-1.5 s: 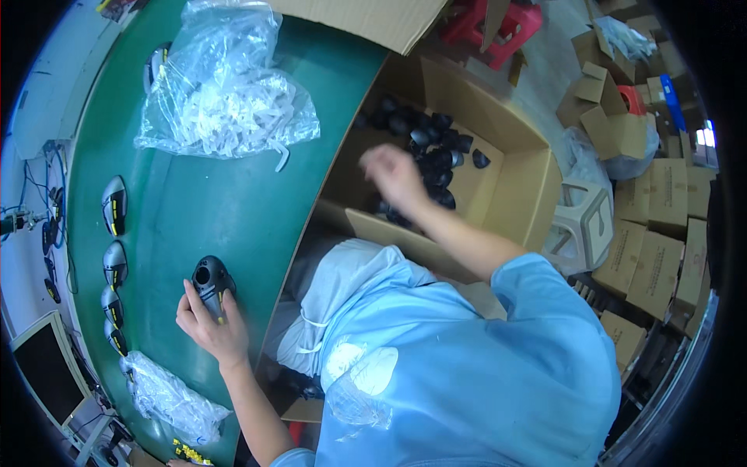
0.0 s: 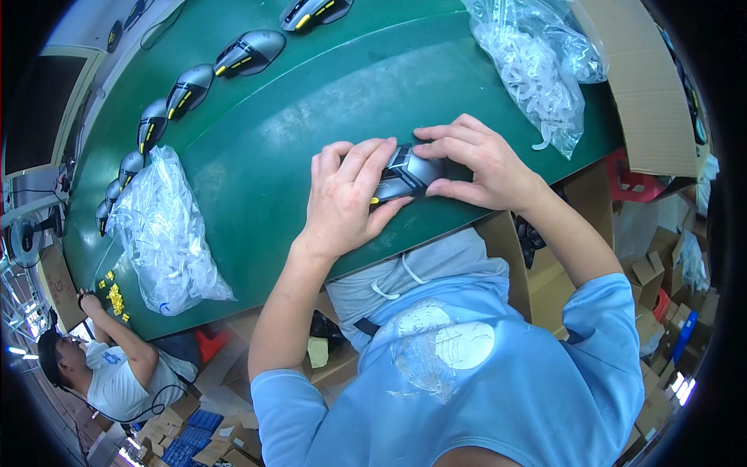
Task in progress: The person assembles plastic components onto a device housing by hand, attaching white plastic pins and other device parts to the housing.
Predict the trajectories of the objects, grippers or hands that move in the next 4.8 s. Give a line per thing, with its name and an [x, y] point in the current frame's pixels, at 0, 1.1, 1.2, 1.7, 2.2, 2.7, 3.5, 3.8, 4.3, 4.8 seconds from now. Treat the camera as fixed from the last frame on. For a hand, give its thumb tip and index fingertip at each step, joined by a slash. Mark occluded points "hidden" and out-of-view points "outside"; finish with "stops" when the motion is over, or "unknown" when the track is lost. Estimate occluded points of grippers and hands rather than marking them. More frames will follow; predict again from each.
grey and black mouse housing with yellow buttons: [394, 175] [405, 201] [407, 202] [407, 200] [357, 5] [334, 16] stops
grey and black mouse housing with yellow buttons: outside outside outside outside outside outside [389, 177] [389, 177] [388, 172] [352, 170]
dark rounded mouse rear cover: [428, 167] [427, 197] [427, 199] [426, 191] [377, 2] [351, 6] stops
curved white plastic piece: [543, 142] [543, 142] hidden hidden hidden [528, 154] [384, 164] [389, 164] [393, 170] hidden
left hand: [400, 198]/[392, 140] [428, 206]/[410, 164] [427, 205]/[409, 164] [422, 196]/[402, 160] [376, 7]/outside outside [384, 172]/[387, 171] [366, 168]/[381, 163] [399, 195]/[391, 152] [355, 188]/[352, 149]
right hand: [432, 189]/[418, 150] [418, 187]/[448, 181] [411, 182]/[446, 178] [407, 179]/[424, 169] [511, 163]/[510, 152] [532, 158]/[534, 150] [401, 180]/[390, 167] [402, 186]/[401, 177] [416, 175]/[402, 161] [459, 236]/[459, 226]

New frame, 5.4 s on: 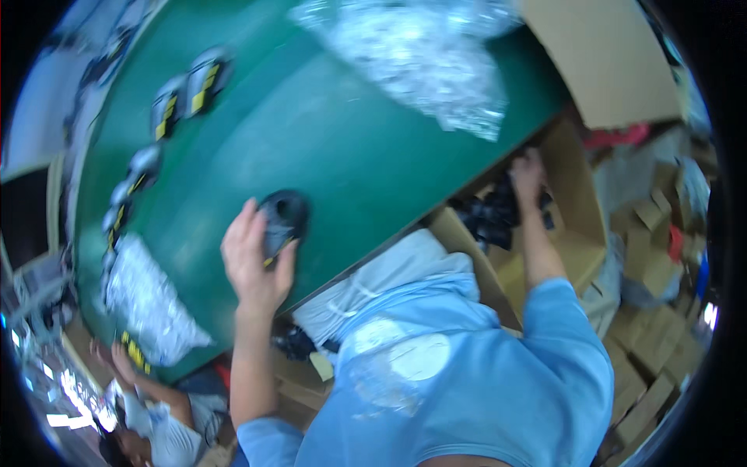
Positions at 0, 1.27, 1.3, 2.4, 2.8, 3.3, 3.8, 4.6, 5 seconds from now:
grey and black mouse housing with yellow buttons: [280, 225] [290, 214] [291, 214] [310, 241] [305, 252] [215, 47] stops
grey and black mouse housing with yellow buttons: outside outside outside outside outside outside outside [287, 224] [243, 221]
dark rounded mouse rear cover: hidden [330, 188] [330, 189] [343, 217] [335, 231] [236, 36] stops
left hand: [284, 240]/[260, 208] [307, 226]/[268, 188] [309, 227]/[271, 189] [344, 239]/[316, 211] [334, 251]/[308, 220] [268, 59]/[235, 27] [317, 254]/[280, 227] [312, 238]/[277, 187] [266, 241]/[236, 187]
right hand: [518, 156]/[524, 148] [329, 217]/[299, 180] [332, 218]/[303, 182] [315, 232]/[352, 219] [322, 240]/[350, 235] [348, 103]/[342, 90] outside [418, 92]/[414, 78] [416, 54]/[412, 46]

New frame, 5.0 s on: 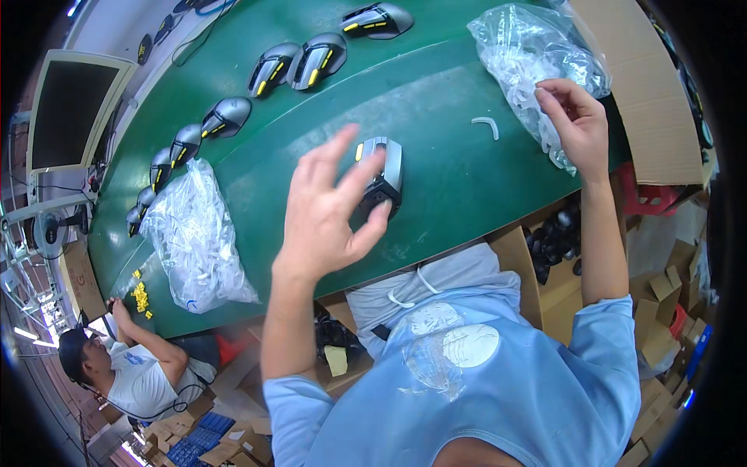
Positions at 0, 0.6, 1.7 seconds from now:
grey and black mouse housing with yellow buttons: [378, 175] [385, 202] [392, 203]
curved white plastic piece: [540, 90] [391, 194] hidden
left hand: [378, 205]/[376, 144] [404, 214]/[361, 170] [399, 216]/[379, 168]
right hand: [538, 95]/[535, 89] [413, 190]/[409, 183] [416, 217]/[403, 201]

